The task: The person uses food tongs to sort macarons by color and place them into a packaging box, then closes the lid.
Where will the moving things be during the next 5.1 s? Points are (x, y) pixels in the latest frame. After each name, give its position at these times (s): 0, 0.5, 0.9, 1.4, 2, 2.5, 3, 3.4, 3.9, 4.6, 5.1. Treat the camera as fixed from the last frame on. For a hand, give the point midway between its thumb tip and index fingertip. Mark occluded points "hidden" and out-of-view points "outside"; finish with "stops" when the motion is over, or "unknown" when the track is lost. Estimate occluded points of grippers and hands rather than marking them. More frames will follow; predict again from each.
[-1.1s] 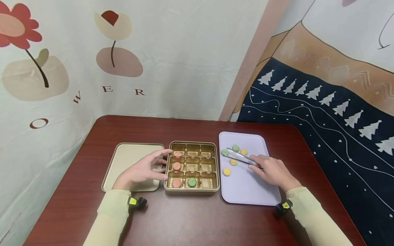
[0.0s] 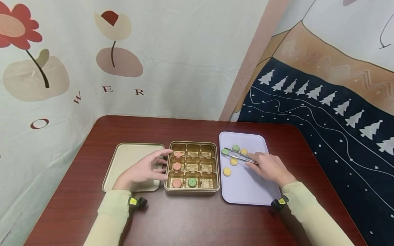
metal food tongs: (243, 157) (243, 157) (245, 153) (245, 144) (225, 157) (216, 167) (216, 164) (224, 161) (244, 152) (254, 153) (254, 154)
green macaron: (225, 152) (225, 152) (227, 146) (226, 137) (204, 152) (195, 163) (193, 168) stops
right hand: (242, 161) (242, 161) (244, 157) (245, 148) (226, 162) (218, 170) (217, 167) (223, 164) (243, 157) (253, 157) (252, 159)

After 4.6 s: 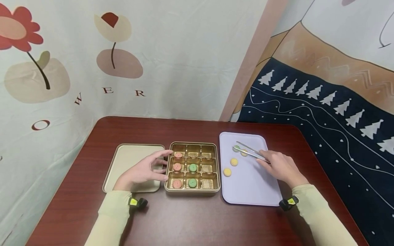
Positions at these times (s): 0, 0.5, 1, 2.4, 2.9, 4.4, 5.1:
metal food tongs: (254, 153) (254, 154) (253, 155) (254, 147) (237, 147) (218, 152) (240, 153)
green macaron: (236, 148) (236, 148) (236, 148) (236, 138) (218, 140) (192, 156) (192, 156)
right hand: (253, 157) (253, 159) (252, 160) (253, 152) (235, 153) (217, 154) (239, 158)

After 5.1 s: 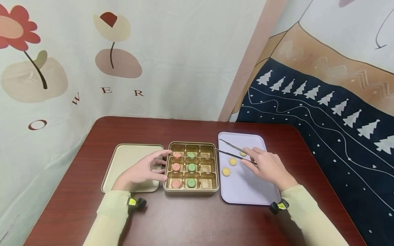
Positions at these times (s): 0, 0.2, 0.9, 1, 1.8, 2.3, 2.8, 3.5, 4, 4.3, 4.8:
metal food tongs: (239, 153) (245, 155) (256, 158) (257, 159) (260, 161) (259, 162) (258, 161) (249, 151) (238, 163) (231, 179) (231, 185)
yellow macaron: (243, 152) (243, 152) (243, 152) (243, 152) (243, 152) (242, 153) (242, 151) (231, 141) (218, 154) (208, 172) (207, 180)
right hand: (237, 158) (243, 159) (254, 163) (255, 164) (259, 165) (258, 166) (258, 165) (248, 156) (237, 167) (230, 182) (230, 190)

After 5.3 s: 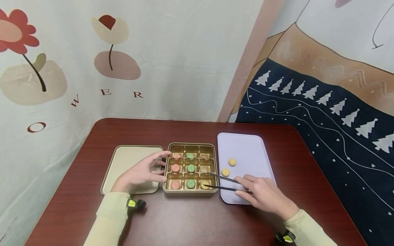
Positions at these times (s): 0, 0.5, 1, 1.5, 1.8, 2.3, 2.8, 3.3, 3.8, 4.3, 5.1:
metal food tongs: (230, 184) (239, 183) (246, 178) (247, 178) (246, 179) (245, 179) (244, 179) (249, 165) (242, 164) (231, 167) (230, 167)
yellow macaron: (225, 173) (225, 173) (225, 173) (225, 173) (225, 173) (226, 173) (225, 172) (230, 156) (223, 156) (210, 160) (206, 170)
right hand: (230, 188) (236, 186) (245, 183) (246, 184) (245, 183) (244, 183) (244, 183) (249, 170) (243, 169) (230, 171) (229, 170)

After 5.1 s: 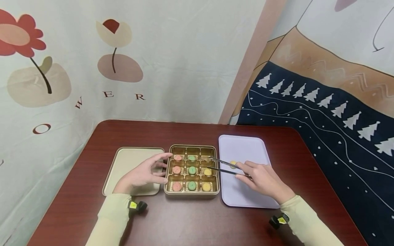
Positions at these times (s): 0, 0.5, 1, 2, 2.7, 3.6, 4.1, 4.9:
metal food tongs: (231, 169) (237, 168) (252, 169) (251, 172) (251, 172) (249, 159) (233, 157) (228, 156)
yellow macaron: (233, 164) (233, 164) (233, 164) (233, 164) (233, 164) (231, 149) (214, 150) (207, 158)
right hand: (230, 172) (235, 172) (250, 174) (250, 176) (250, 176) (247, 164) (232, 161) (227, 160)

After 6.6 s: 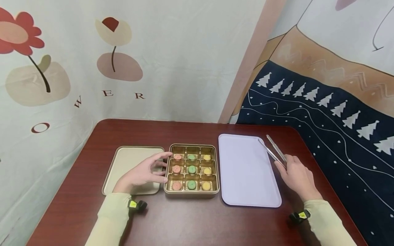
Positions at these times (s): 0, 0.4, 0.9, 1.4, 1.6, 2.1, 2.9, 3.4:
metal food tongs: (275, 152) (288, 158) (295, 163) (295, 165) stops
left hand: (164, 166) (164, 166) (164, 167) (164, 167) (164, 167) (164, 167) (163, 164) (156, 161)
right hand: (275, 161) (288, 168) (294, 174) (294, 176) (294, 176) (295, 175) (288, 157) (251, 148)

